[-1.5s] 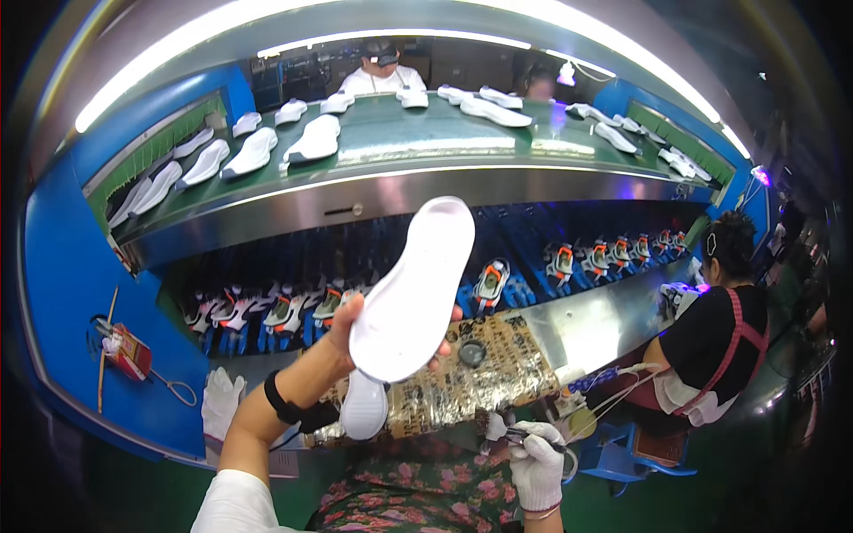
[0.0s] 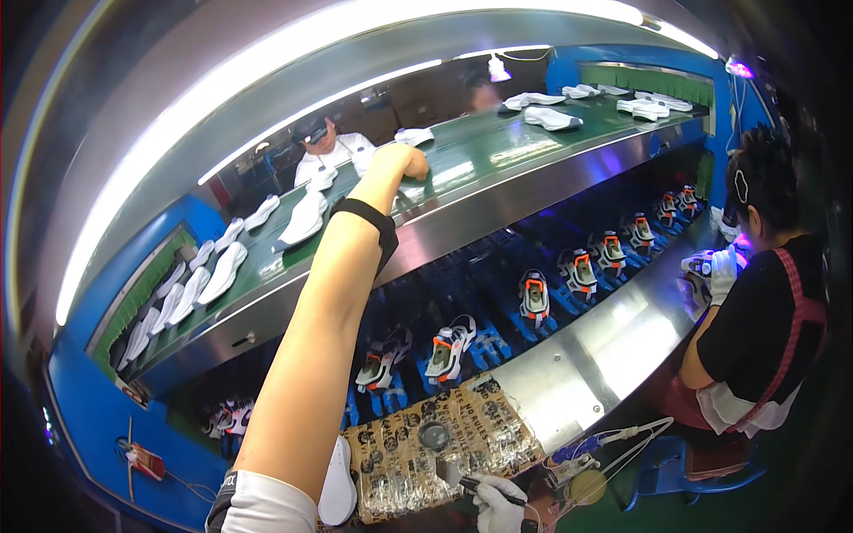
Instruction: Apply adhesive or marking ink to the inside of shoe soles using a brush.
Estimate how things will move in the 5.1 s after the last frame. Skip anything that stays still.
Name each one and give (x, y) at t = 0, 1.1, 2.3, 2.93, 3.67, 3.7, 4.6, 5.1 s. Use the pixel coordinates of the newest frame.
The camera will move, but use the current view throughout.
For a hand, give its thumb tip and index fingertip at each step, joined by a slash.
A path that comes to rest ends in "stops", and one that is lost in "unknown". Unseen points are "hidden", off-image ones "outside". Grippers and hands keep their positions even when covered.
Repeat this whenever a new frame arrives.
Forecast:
black-handled glue brush with tube: (477, 486) (452, 491) (371, 513) (317, 513) (328, 523) (326, 523) (337, 528) outside
white shoe sole: (369, 159) (258, 346) (357, 530) (343, 510) (355, 500) (354, 499) (330, 488) (341, 485)
left hand: (420, 180)/(415, 175) (219, 380)/(214, 365) (342, 492)/(393, 514) (324, 484)/(371, 485) (330, 474)/(368, 464) (328, 474)/(369, 462) (310, 461)/(367, 483) (315, 448)/(374, 461)
right hand: (481, 484)/(481, 474) (463, 496)/(463, 485) (377, 522)/(378, 507) outside/(314, 520) outside/(331, 531) outside outside outside

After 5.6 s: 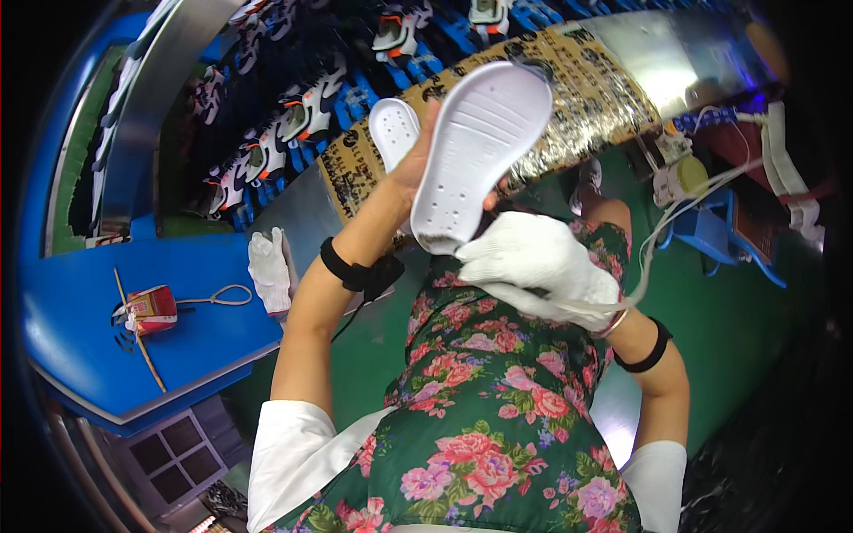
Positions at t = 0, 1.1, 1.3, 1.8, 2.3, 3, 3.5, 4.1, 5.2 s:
black-handled glue brush with tube: (467, 255) (529, 182) (525, 183) (491, 127) (488, 148) (517, 170) (482, 232) (495, 238) (514, 234)
white shoe sole: (475, 153) (482, 197) (501, 200) (494, 189) (487, 186) (467, 152) (453, 125) (454, 121) (536, 120)
left hand: (418, 101)/(514, 135) (453, 205)/(512, 184) (454, 196)/(530, 187) (443, 195)/(520, 174) (450, 191)/(519, 174) (418, 155)/(487, 123) (408, 136)/(507, 105) (404, 126)/(501, 113) (461, 103)/(544, 109)
right hand: (487, 282)/(474, 275) (549, 194)/(550, 171) (542, 204)/(547, 177) (521, 171)/(518, 144) (515, 211)/(498, 184) (536, 219)/(537, 199) (503, 270)/(497, 264) (512, 270)/(499, 263) (540, 275)/(531, 263)

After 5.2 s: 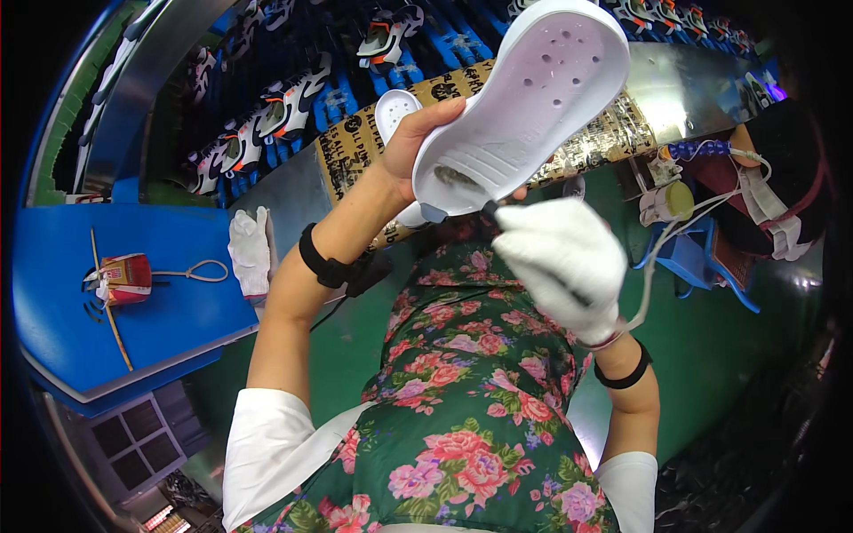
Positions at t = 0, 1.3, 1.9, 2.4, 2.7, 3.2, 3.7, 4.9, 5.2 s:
black-handled glue brush with tube: (494, 212) (508, 227) (528, 167) (511, 231) (586, 122) (642, 205) (585, 182) (600, 161) (603, 146)
white shoe sole: (522, 113) (495, 116) (490, 141) (493, 114) (513, 137) (462, 13) hidden hidden hidden
left hand: (456, 88)/(529, 106) (452, 97)/(515, 114) (457, 117)/(511, 130) (454, 104)/(513, 112) (480, 125)/(533, 142) (387, 19)/(500, 11) unknown
right hand: (517, 254)/(511, 238) (507, 244)/(507, 227) (532, 204)/(528, 188) (519, 244)/(517, 221) (584, 156)/(589, 140) (657, 226)/(663, 200) (591, 191)/(593, 179) (605, 166)/(607, 157) (606, 152)/(608, 141)

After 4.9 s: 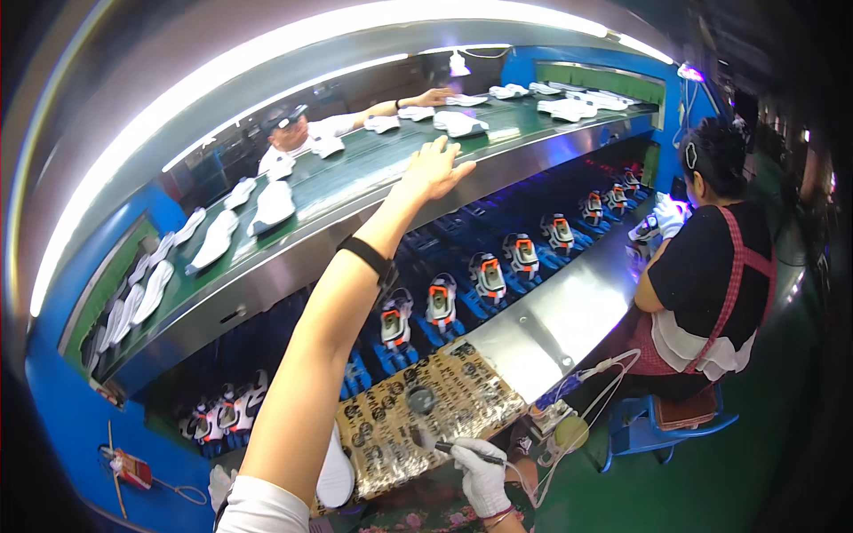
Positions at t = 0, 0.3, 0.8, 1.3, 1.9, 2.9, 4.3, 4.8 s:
black-handled glue brush with tube: (453, 449) (455, 436) (447, 450) (453, 444) (410, 478) (395, 492) (376, 484) (345, 494)
white shoe sole: (460, 124) (452, 117) (421, 154) (285, 400) outside (353, 500) (372, 499) (370, 497)
left hand: (473, 171)/(460, 144) (475, 142)/(465, 135) (376, 158)/(361, 143) (215, 393)/(217, 393) (377, 493)/(406, 489) (323, 479)/(403, 494) (345, 469)/(413, 476) (342, 473)/(399, 465)
right hand: (457, 451)/(460, 443) (458, 440)/(461, 430) (451, 453)/(452, 442) (461, 448)/(461, 436) (427, 483)/(422, 471) (401, 506)/(404, 498) (389, 500)/(383, 492) (366, 516)/(349, 506)

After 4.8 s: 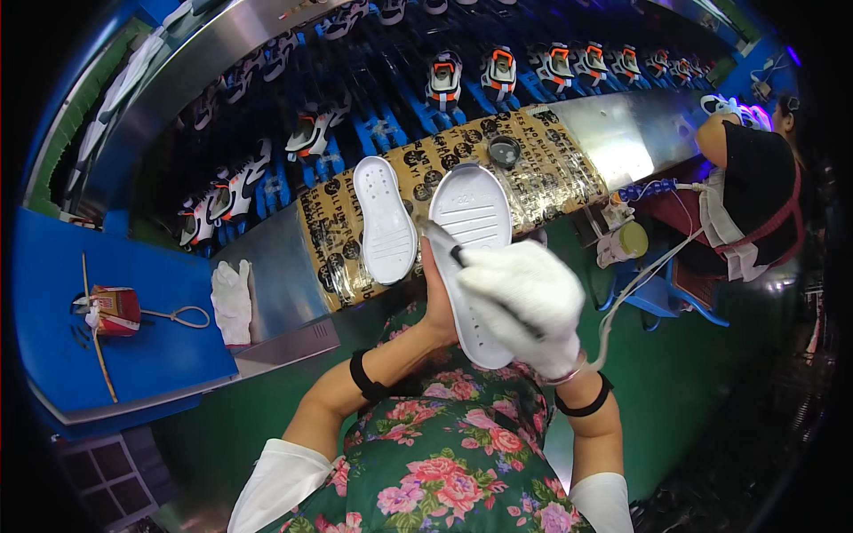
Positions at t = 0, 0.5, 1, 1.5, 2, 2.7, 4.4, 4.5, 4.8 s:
black-handled glue brush with tube: (461, 255) (480, 228) (441, 296) (459, 276) (448, 334) (497, 264) (525, 217) (519, 218) (530, 222)
white shoe sole: (473, 264) (458, 260) (439, 244) (424, 216) (437, 207) (436, 192) (481, 252) (481, 251) (472, 232)
left hand: (417, 236)/(488, 226) (397, 227)/(478, 216) (385, 212)/(475, 217) (375, 190)/(459, 198) (385, 163)/(474, 179) (404, 157)/(464, 169) (443, 248)/(499, 241) (443, 246)/(499, 239) (437, 222)/(502, 216)
right hand: (486, 290)/(475, 272) (496, 274)/(490, 250) (473, 325)/(459, 312) (470, 318)/(463, 304) (469, 354)/(465, 344) (509, 268)/(506, 254) (531, 270)/(530, 246) (527, 273)/(524, 249) (536, 273)/(537, 250)

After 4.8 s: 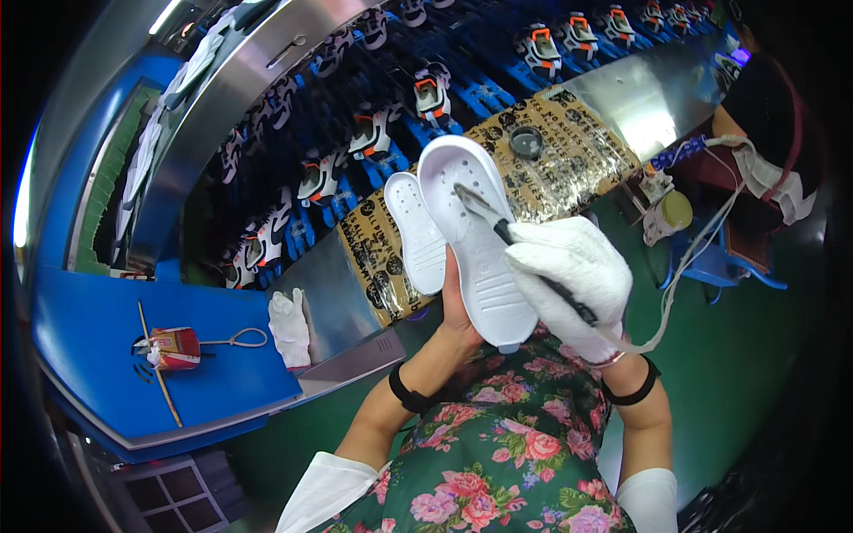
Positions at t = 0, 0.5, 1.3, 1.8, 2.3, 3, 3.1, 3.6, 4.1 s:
black-handled glue brush with tube: (507, 232) (486, 275) (508, 273) (493, 293) (494, 310) (500, 289) (504, 277) (545, 191) (613, 197)
white shoe sole: (478, 243) (468, 210) (462, 197) (478, 188) (520, 199) (500, 179) (501, 179) (510, 220) outside
left hand: (439, 240)/(510, 220) (431, 215)/(503, 193) (414, 199)/(496, 182) (429, 182)/(509, 175) (466, 200)/(530, 199) (452, 176)/(524, 175) (456, 176)/(523, 178) (476, 211)/(528, 212) (232, 34)/outside
right hand: (526, 282)/(514, 262) (509, 312)/(501, 299) (522, 307)/(517, 295) (516, 329)/(503, 320) (525, 353)/(506, 337) (518, 313)/(517, 303) (522, 305)/(520, 294) (557, 231)/(549, 212) (625, 212)/(630, 196)

